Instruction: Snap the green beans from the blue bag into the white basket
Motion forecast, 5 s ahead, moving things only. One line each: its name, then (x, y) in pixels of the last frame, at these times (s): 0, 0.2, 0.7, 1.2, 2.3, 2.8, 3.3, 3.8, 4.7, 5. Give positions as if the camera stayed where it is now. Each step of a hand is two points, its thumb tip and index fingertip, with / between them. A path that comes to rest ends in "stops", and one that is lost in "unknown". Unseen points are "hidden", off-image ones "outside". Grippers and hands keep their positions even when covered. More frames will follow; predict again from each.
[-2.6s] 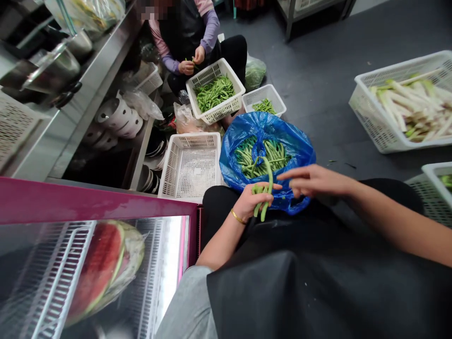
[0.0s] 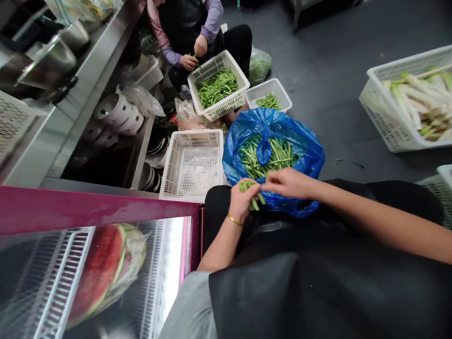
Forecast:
bunch of snapped green beans: (250, 194) (231, 182) (267, 196) (273, 190) (274, 200) (279, 190) (259, 206) (243, 203) (269, 196) (206, 168)
long green bean: hidden hidden (289, 184) (284, 143) (286, 185) hidden hidden hidden hidden hidden
left hand: (259, 184)/(254, 184) (242, 175)/(238, 175) (276, 181)/(275, 183) (285, 183)/(283, 178) (291, 200)/(287, 194) (286, 188)/(278, 183) (269, 197)/(263, 194) (256, 200)/(251, 198) (265, 193)/(268, 189) (213, 169)/(202, 153)
right hand: (258, 185)/(264, 183) (249, 160)/(249, 158) (315, 196)/(300, 187) (298, 215)/(295, 213) (286, 187)/(285, 190) (284, 209)/(292, 216) (309, 198)/(303, 198) (278, 218)/(278, 221) (300, 212)/(306, 220) (294, 169)/(290, 165)

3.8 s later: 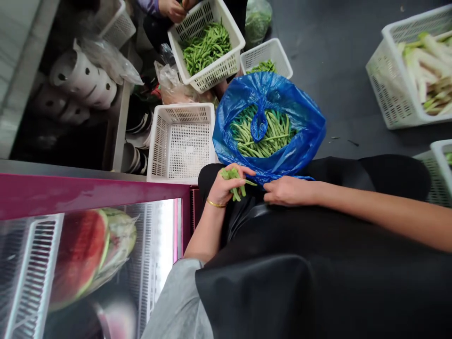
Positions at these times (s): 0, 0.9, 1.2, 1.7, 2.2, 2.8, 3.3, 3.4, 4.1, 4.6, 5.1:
bunch of snapped green beans: (234, 184) (263, 176) (194, 147) (202, 157) stops
bunch of green bean pieces: hidden hidden hidden (280, 156) (273, 155) (278, 171) (277, 168) (274, 167) (271, 169) (265, 175) (263, 172)
left hand: (249, 181)/(243, 178) (259, 173)/(263, 169) (203, 148)/(188, 129) (281, 146)/(285, 151) (296, 168)/(285, 185) (299, 196)/(291, 203) (283, 171)/(279, 178) (275, 166)/(272, 174) (272, 163)/(274, 171) (268, 168)/(271, 176) (263, 168)/(265, 177)
right hand: (271, 198)/(271, 202) (297, 192)/(302, 201) (291, 146)/(287, 143) (294, 155)/(294, 153) (299, 195)/(297, 191) (277, 172)/(284, 178) (283, 151)/(283, 156) (277, 162)/(279, 164) (300, 155)/(294, 149) (287, 156)/(285, 157) (301, 129)/(296, 142)

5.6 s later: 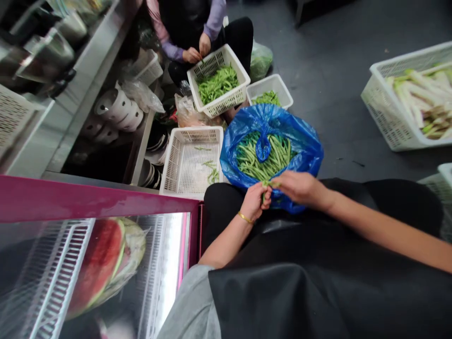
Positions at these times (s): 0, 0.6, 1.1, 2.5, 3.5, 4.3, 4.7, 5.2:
bunch of green bean pieces: (265, 191) (261, 194) (261, 195) (267, 206) (274, 196) (266, 191) (267, 187) (270, 192)
long green bean: (271, 185) (271, 181) (278, 194) (276, 215) hidden hidden hidden hidden
left hand: (271, 191)/(270, 193) (263, 181)/(261, 186) (268, 184)/(269, 188) (274, 192)/(273, 199) (287, 198)/(280, 197) (276, 188)/(268, 187) (284, 184)/(287, 183) (287, 196)/(285, 192)
right hand: (277, 188)/(271, 188) (279, 188)/(274, 184) (284, 198)/(285, 202) (284, 212)/(281, 214) (280, 210)/(288, 211) (284, 162)/(285, 162) (298, 160)/(296, 161) (290, 182)/(285, 181)

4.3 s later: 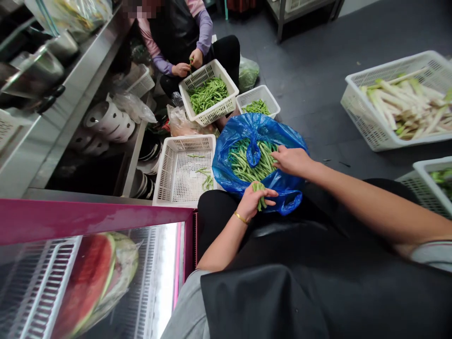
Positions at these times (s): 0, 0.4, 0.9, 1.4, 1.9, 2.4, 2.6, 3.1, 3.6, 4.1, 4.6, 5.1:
bunch of green bean pieces: (259, 194) (260, 190) (262, 194) (264, 201) (242, 192) (265, 209) (276, 212) (257, 203) (259, 197) (265, 211) (259, 207) (268, 209)
long green bean: hidden (272, 169) (273, 175) (277, 191) (277, 192) (279, 213) (280, 208) hidden hidden hidden hidden hidden
green bean: hidden hidden hidden hidden hidden hidden hidden (264, 169) (268, 192) (277, 199) (273, 205) (273, 204)
left hand: (269, 191)/(262, 190) (275, 187)/(278, 185) (278, 198)/(277, 194) (280, 199)/(283, 205) (245, 176)/(247, 185) (282, 215)/(278, 214) (293, 209)/(290, 210) (267, 193)/(266, 192) (272, 187)/(270, 186) (279, 199)/(280, 202) (283, 211)/(274, 206) (282, 200)/(277, 196)
right hand: (275, 165)/(276, 165) (287, 163)/(285, 163) (281, 184)/(277, 183) (283, 172)/(286, 176) (274, 192)/(277, 194) (283, 209)/(292, 215) (282, 197)/(292, 204) (264, 170)/(269, 169) (276, 208)/(281, 212) (284, 176)/(280, 178) (279, 207)/(276, 208) (274, 184)/(271, 186)

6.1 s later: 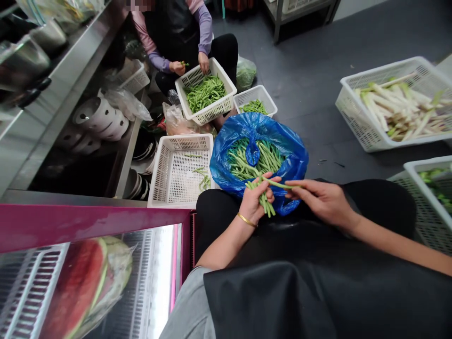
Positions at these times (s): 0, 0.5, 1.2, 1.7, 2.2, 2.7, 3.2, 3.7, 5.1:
bunch of green bean pieces: (262, 198) (262, 210) (258, 203) (253, 199) (226, 195) (198, 173) stops
long green bean: (274, 183) (282, 194) (276, 188) (266, 203) hidden hidden hidden hidden hidden
green bean pieces: hidden hidden hidden hidden hidden (237, 173) (268, 179) (278, 184) (253, 203)
left hand: (271, 182)/(271, 178) (281, 204)/(281, 208) (274, 197)/(269, 194) (262, 185)/(257, 187) (231, 179)/(228, 179) (237, 172)/(237, 171) (269, 177)/(272, 179) (275, 193)/(275, 197) (264, 198)/(267, 203)
right hand: (295, 188)/(286, 184) (286, 176)/(280, 179) (278, 185)/(277, 187) (277, 198)/(279, 207) (284, 213)/(298, 219) (240, 171)/(243, 172) (284, 201)/(286, 205) (284, 173)/(278, 173) (246, 178)/(249, 172)

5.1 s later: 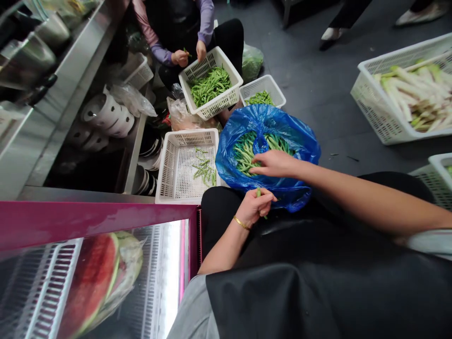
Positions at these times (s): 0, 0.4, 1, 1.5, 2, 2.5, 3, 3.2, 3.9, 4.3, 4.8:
green bean pieces: (261, 201) (259, 197) (269, 191) (266, 204) (266, 196) (268, 192) (266, 197) (272, 203) (260, 205) (273, 196) (272, 197)
long green bean: hidden (267, 140) (277, 182) (284, 183) (284, 187) (281, 199) (276, 193) hidden hidden hidden hidden
long green bean: hidden hidden hidden hidden hidden hidden hidden hidden (252, 161) (285, 181) (292, 184)
left hand: (273, 196)/(275, 201) (266, 181)/(277, 181) (290, 189)/(291, 196) (279, 196)/(286, 206) (275, 180)/(273, 188) (280, 182)/(276, 194) (284, 193)/(277, 200) (292, 209)/(285, 214) (268, 191)/(271, 192) (279, 173)/(283, 174) (288, 195)/(288, 201)
right hand: (253, 175)/(256, 169) (265, 149)/(265, 150) (303, 210)/(296, 202) (296, 154)/(298, 157) (291, 174)/(289, 175) (286, 210)/(275, 208) (283, 194)/(280, 190) (293, 203)/(289, 205) (251, 157)/(255, 156) (307, 187)/(302, 185) (296, 161)/(288, 168)

